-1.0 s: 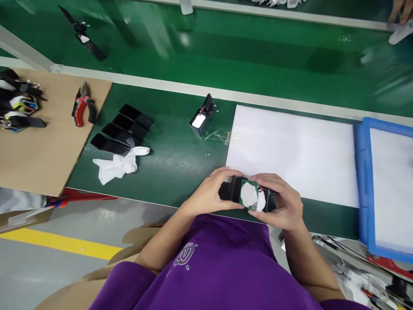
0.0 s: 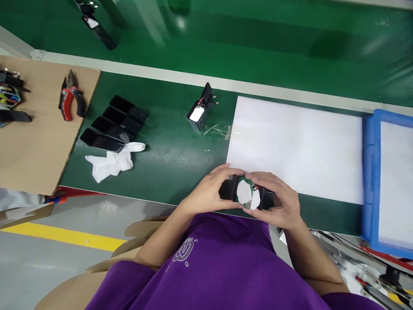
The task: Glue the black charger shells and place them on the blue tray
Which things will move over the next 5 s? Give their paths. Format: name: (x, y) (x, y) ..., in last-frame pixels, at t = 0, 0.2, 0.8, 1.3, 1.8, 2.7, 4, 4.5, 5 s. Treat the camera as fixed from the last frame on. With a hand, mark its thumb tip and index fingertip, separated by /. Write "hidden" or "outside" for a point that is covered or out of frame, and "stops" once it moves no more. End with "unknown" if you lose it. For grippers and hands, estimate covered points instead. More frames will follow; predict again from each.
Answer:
black charger shell: (229, 189) (228, 189) (228, 190) (229, 190) (229, 189) (234, 187) (223, 160) (240, 176) (191, 191)
circuit board with black plug cap: (250, 195) (249, 194) (247, 194) (247, 194) (244, 193) (242, 185) hidden hidden hidden
left hand: (246, 208)/(245, 175) (245, 207)/(245, 175) (245, 207)/(245, 176) (245, 208)/(246, 175) (244, 207)/(244, 175) (244, 202)/(238, 170) (229, 165)/(229, 144) (226, 158)/(243, 153) (179, 161)/(218, 151)
right hand: (245, 208)/(253, 181) (243, 208)/(251, 181) (243, 207)/(250, 181) (243, 205)/(249, 181) (239, 204)/(242, 179) (254, 187)/(257, 153) (227, 180)/(227, 150) (248, 192)/(246, 156) (262, 160)/(254, 147)

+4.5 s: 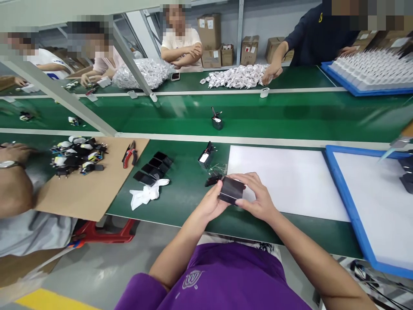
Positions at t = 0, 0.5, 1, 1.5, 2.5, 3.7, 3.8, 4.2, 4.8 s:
black charger shell: (231, 190) (202, 198) (184, 197) (177, 204) (181, 219) (184, 230) (184, 230) (226, 194) (239, 165)
black charger with white insert: (217, 121) (217, 121) (217, 121) (218, 135) (219, 158) stops
left hand: (221, 179)/(235, 178) (196, 180)/(216, 174) (178, 184)/(194, 176) (168, 189)/(188, 180) (172, 197)/(186, 196) (164, 204)/(185, 206) (164, 203)/(185, 206) (211, 188)/(228, 182) (239, 167)/(240, 159)
right hand: (235, 198)/(232, 177) (245, 180)/(240, 174) (235, 132)/(243, 124) (231, 137)/(235, 136) (229, 181)/(229, 183) (230, 182)/(227, 183) (230, 182)/(227, 183) (232, 174)/(230, 178) (243, 159)/(240, 161)

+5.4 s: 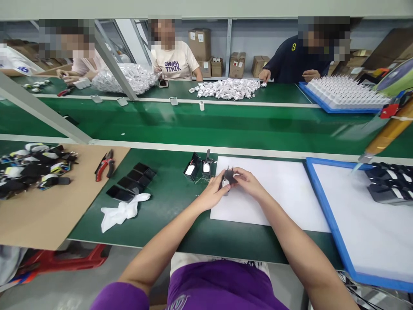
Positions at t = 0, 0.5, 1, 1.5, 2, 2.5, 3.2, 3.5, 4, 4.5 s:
black charger shell: (228, 179) (226, 175) (226, 176) (228, 176) (228, 177) (230, 181) (231, 186) (252, 195) (285, 200) (281, 196)
gold glue dispenser: (387, 136) (387, 136) (387, 136) (387, 136) (387, 136) (387, 136) (353, 108) (359, 104) (365, 103) (365, 104)
left hand: (229, 184)/(227, 169) (229, 185)/(226, 170) (229, 187)/(225, 169) (228, 186)/(225, 169) (226, 185)/(227, 169) (239, 188)/(236, 175) (232, 188)/(230, 180) (247, 201)/(242, 189) (264, 206)/(260, 188) (261, 204)/(259, 186)
right hand: (231, 177)/(229, 174) (231, 176)/(229, 173) (231, 177)/(230, 174) (231, 177)/(229, 175) (232, 178)/(230, 177) (392, 145)/outside (318, 132)/(302, 125) (318, 131)/(293, 129) (327, 129)/(299, 143) (328, 129)/(293, 134)

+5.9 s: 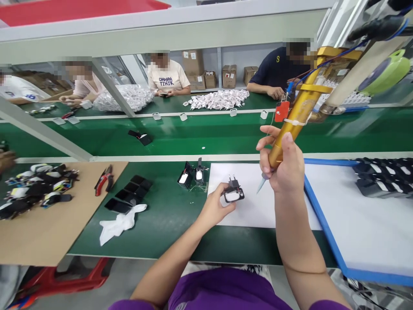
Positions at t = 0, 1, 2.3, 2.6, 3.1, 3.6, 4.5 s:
black charger shell: (233, 195) (257, 180) stops
black charger with white insert: (199, 176) (204, 184) (228, 198) (233, 201) (247, 205) (250, 202) (249, 192)
gold glue dispenser: (298, 116) (295, 116) (300, 119) (303, 117) (309, 119) (308, 119) (309, 115)
left hand: (235, 203)/(234, 191) (205, 189)/(200, 174) (230, 206)/(228, 194) (233, 209)/(230, 198) (247, 214)/(244, 198) (252, 211)/(247, 197) (249, 200)/(244, 185)
right hand: (287, 131)/(263, 129) (284, 132)/(265, 131) (281, 138)/(266, 136) (275, 141)/(262, 136) (277, 140)/(266, 151) (278, 139)/(262, 141) (285, 138)/(263, 137)

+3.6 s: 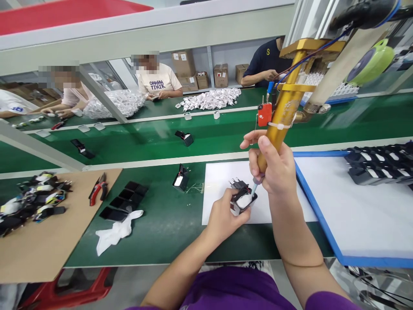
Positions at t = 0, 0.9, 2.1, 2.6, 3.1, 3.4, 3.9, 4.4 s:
black charger with white insert: (243, 201) (242, 191) (247, 184) (260, 188) stops
black charger with white insert: (187, 139) (187, 139) (187, 139) (187, 139) (224, 137) (212, 185) (205, 188) (206, 187)
gold glue dispenser: (283, 115) (284, 110) (284, 110) (285, 107) (283, 111) (286, 106) (285, 111) (283, 110)
left hand: (247, 209)/(241, 196) (243, 198)/(237, 184) (257, 195)/(245, 173) unknown
right hand: (261, 136)/(248, 139) (267, 135)/(248, 135) (267, 129)/(253, 129) stops

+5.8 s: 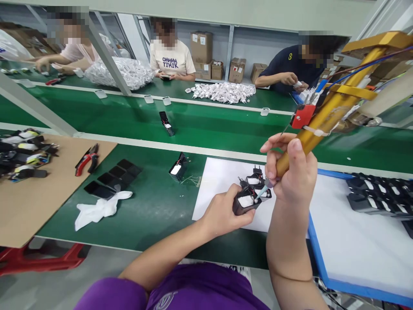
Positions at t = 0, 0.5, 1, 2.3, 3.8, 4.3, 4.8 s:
black charger with white insert: (246, 201) (258, 201) (261, 202) (247, 175) (251, 180) stops
black charger with white insert: (167, 124) (167, 124) (167, 124) (167, 124) (220, 197) (216, 196) (240, 207)
left hand: (250, 212)/(244, 197) (263, 210)/(255, 193) (269, 210)/(258, 194) (252, 195)/(252, 168) (215, 204)/(233, 182) (221, 200)/(224, 184) (243, 211)/(238, 198)
right hand: (294, 137)/(274, 144) (293, 138)/(272, 143) (295, 139)/(274, 147) (299, 133)/(280, 133) (294, 134)/(279, 134) (295, 134)/(279, 134) (293, 138)/(272, 139)

